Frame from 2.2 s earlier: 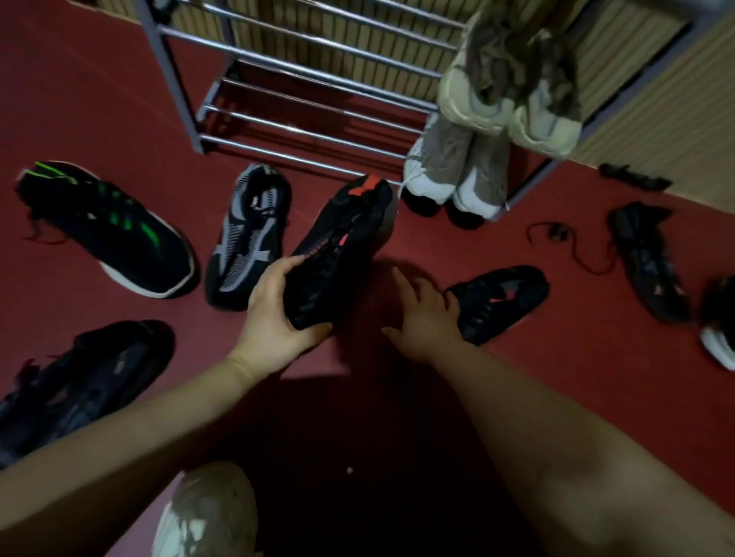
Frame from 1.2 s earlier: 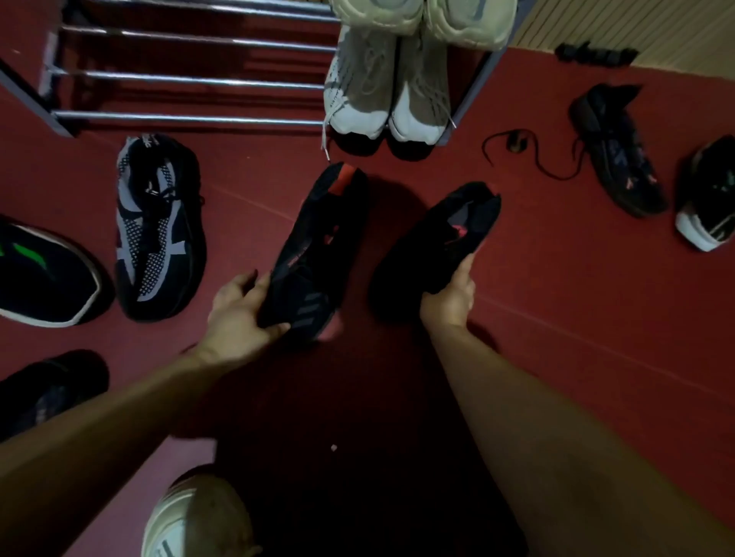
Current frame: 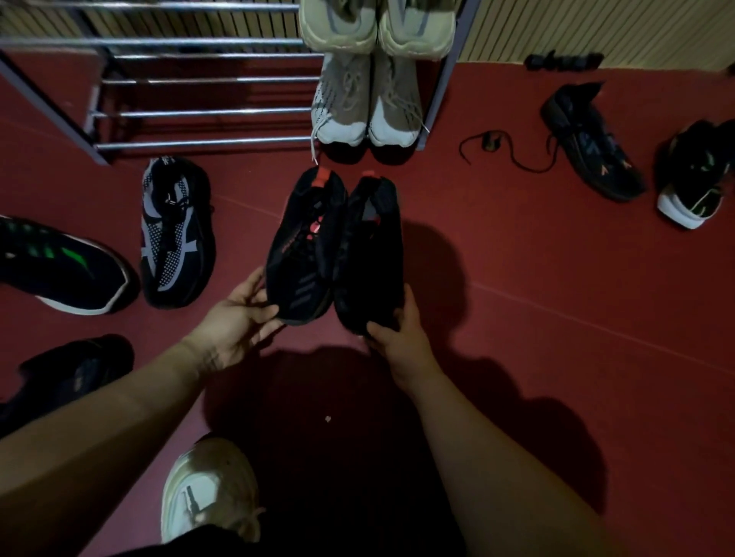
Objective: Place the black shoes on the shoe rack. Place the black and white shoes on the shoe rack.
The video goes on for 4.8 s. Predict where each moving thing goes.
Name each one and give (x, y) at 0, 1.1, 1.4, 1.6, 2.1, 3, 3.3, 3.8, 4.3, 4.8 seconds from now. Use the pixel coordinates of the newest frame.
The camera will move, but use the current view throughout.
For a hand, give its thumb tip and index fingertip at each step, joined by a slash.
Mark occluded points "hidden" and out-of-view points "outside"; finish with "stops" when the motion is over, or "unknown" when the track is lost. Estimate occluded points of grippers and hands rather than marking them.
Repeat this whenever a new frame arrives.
black shoe with red heel tab: (305, 246) (205, 139) (216, 140) (216, 138) (213, 136) (221, 109) stops
black shoe with red heel tab: (370, 253) (272, 135) (277, 136) (278, 136) (277, 132) (279, 104) (281, 112) stops
black and white mesh shoe: (176, 231) (176, 231) (176, 231) (176, 231) (176, 231) (176, 231) (176, 231) (198, 231) (328, 240) (366, 252)
left hand: (273, 313)/(270, 267) (185, 212)/(181, 162) (208, 220)/(197, 185) (212, 214)/(200, 177) (218, 197)/(190, 163) (213, 166)/(207, 133) (199, 198)/(167, 153) (241, 279)/(177, 228) (342, 288)/(313, 223) (420, 224)/(389, 155)
right hand: (367, 328)/(399, 284) (283, 206)/(310, 173) (284, 212)/(306, 193) (279, 213)/(301, 184) (270, 198)/(301, 176) (278, 159)/(303, 155) (287, 196)/(308, 185) (297, 246)/(317, 224) (381, 239)/(411, 217) (459, 230)/(496, 202)

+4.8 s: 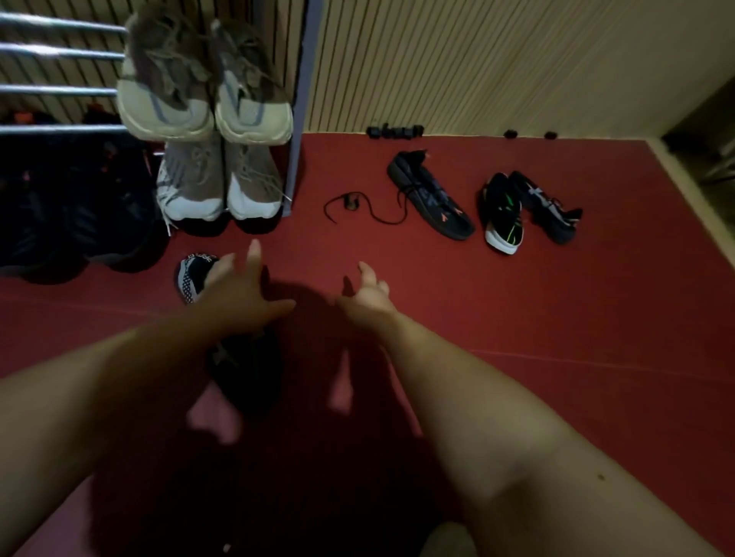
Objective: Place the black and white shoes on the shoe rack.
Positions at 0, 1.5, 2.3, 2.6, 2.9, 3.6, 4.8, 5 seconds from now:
black and white mesh shoe: (547, 208) (547, 208) (547, 208) (554, 242) (543, 241) (348, 277) (153, 371) (152, 367)
left hand: (293, 298)/(250, 233) (546, 192)/(532, 157) (533, 227)/(523, 199) (533, 217)/(525, 186) (503, 216)/(483, 181) (291, 296)/(324, 239) (129, 466)/(113, 369) (124, 461)/(110, 365)
right hand: (334, 295)/(363, 261) (546, 213)/(574, 194) (530, 240)/(565, 224) (547, 252)/(576, 232) (544, 257)/(561, 217) (383, 278)/(348, 223) (239, 378)/(287, 328) (241, 380)/(280, 316)

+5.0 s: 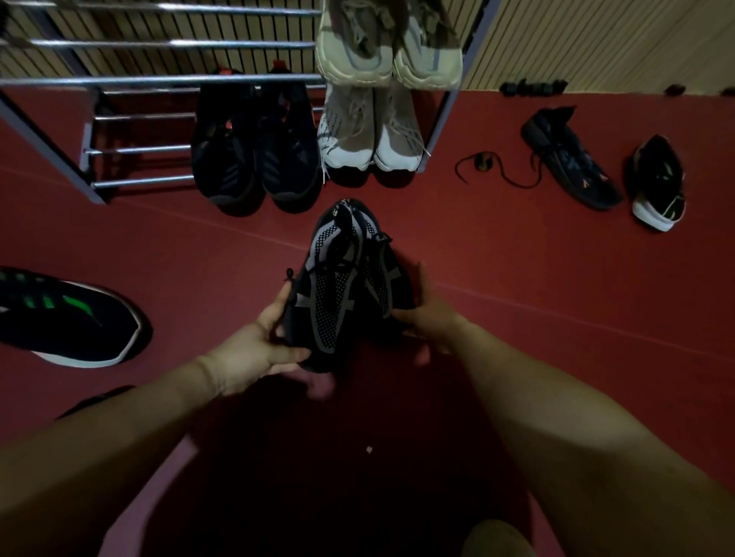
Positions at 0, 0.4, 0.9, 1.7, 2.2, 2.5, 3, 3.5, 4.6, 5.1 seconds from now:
black and white mesh shoe: (384, 279) (390, 266) (398, 264) (398, 216) (305, 167) (278, 126) (265, 61) (261, 48) (271, 34) (271, 34)
black and white mesh shoe: (325, 288) (329, 276) (322, 259) (279, 200) (194, 158) (171, 124) (160, 70) (171, 57) (180, 38) (180, 38)
left hand: (307, 357)/(295, 282) (317, 346)/(311, 262) (298, 330)/(296, 245) (264, 299)/(241, 188) (197, 260)/(148, 149) (169, 213)/(123, 115) (164, 134)/(137, 80) (187, 145)/(155, 66) (156, 132)/(122, 108) (25, 389)/(62, 298)
right hand: (386, 314)/(418, 263) (393, 307)/(407, 252) (413, 302)/(429, 246) (432, 301)/(444, 213) (337, 257)/(353, 167) (302, 214)/(328, 134) (277, 124)/(319, 93) (267, 129)/(301, 72) (228, 135)/(301, 117) (182, 286)/(228, 235)

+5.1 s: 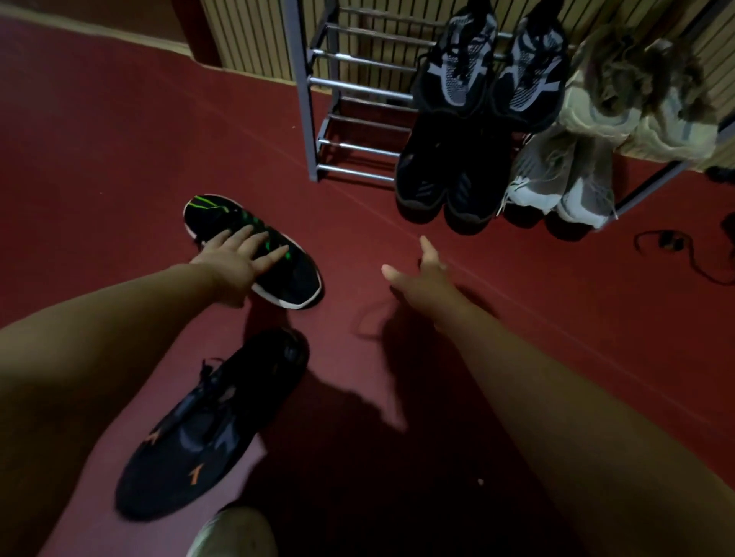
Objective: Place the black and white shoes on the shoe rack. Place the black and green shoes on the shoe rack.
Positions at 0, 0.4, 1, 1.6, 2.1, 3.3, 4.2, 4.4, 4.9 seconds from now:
black and green sneaker: (255, 250) (251, 243) (414, 305) (407, 304) (593, 397) (483, 390) stops
left hand: (238, 303)/(282, 244) (277, 298)/(332, 267) (436, 364)/(490, 351) (411, 306)/(411, 252) (600, 372)/(603, 313) outside outside outside outside
right hand: (382, 266)/(421, 236) (403, 301)/(439, 270) (518, 330)/(558, 311) (414, 358)/(450, 299) (579, 435)/(650, 411) outside outside outside outside

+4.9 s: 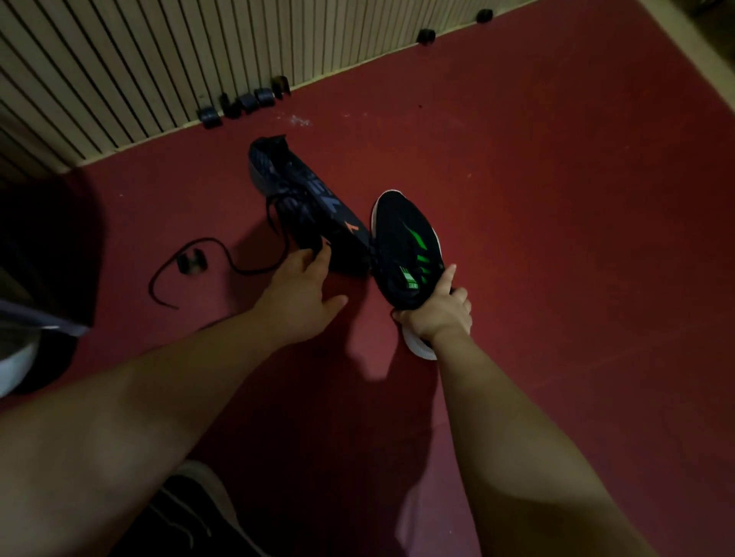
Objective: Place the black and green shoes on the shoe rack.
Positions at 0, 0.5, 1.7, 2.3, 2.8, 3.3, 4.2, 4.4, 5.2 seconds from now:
black and green sneaker: (189, 523) (189, 523) (189, 523) (299, 468) (254, 496) (235, 518) (68, 531) (23, 538) outside
black and green sneaker with tag: (408, 270) (430, 360) outside outside outside outside outside outside hidden
left hand: (346, 294)/(324, 237) (362, 407)/(336, 326) outside outside outside outside outside unknown
right hand: (393, 308)/(456, 264) (427, 425)/(482, 350) outside outside/(293, 552) outside outside outside outside unknown

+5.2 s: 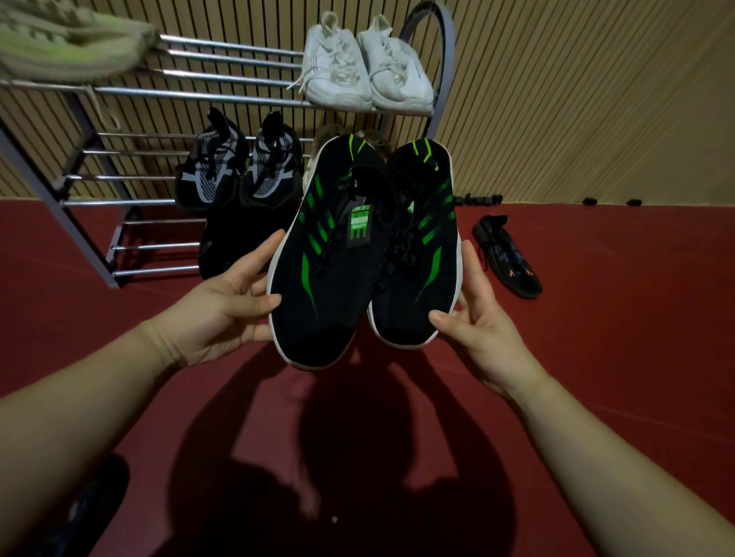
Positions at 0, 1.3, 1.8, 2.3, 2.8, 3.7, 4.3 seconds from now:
black and green sneaker: (417, 243) (271, 75) (263, 66) (253, 57) (256, 57) (256, 74) hidden
black and green sneaker with tag: (328, 250) (180, 68) (180, 58) (175, 50) (181, 52) (173, 69) hidden
left hand: (286, 315)/(293, 236) (208, 135)/(181, 73) (193, 113)/(173, 60) (189, 99)/(162, 65) (193, 102)/(153, 75) (155, 337)/(103, 297) (129, 503)/(125, 435)
right hand: (431, 322)/(459, 247) (284, 155)/(315, 91) (277, 126)/(292, 85) (272, 103)/(281, 78) (276, 97)/(300, 76) (214, 256)/(267, 230) (194, 360)/(237, 313)

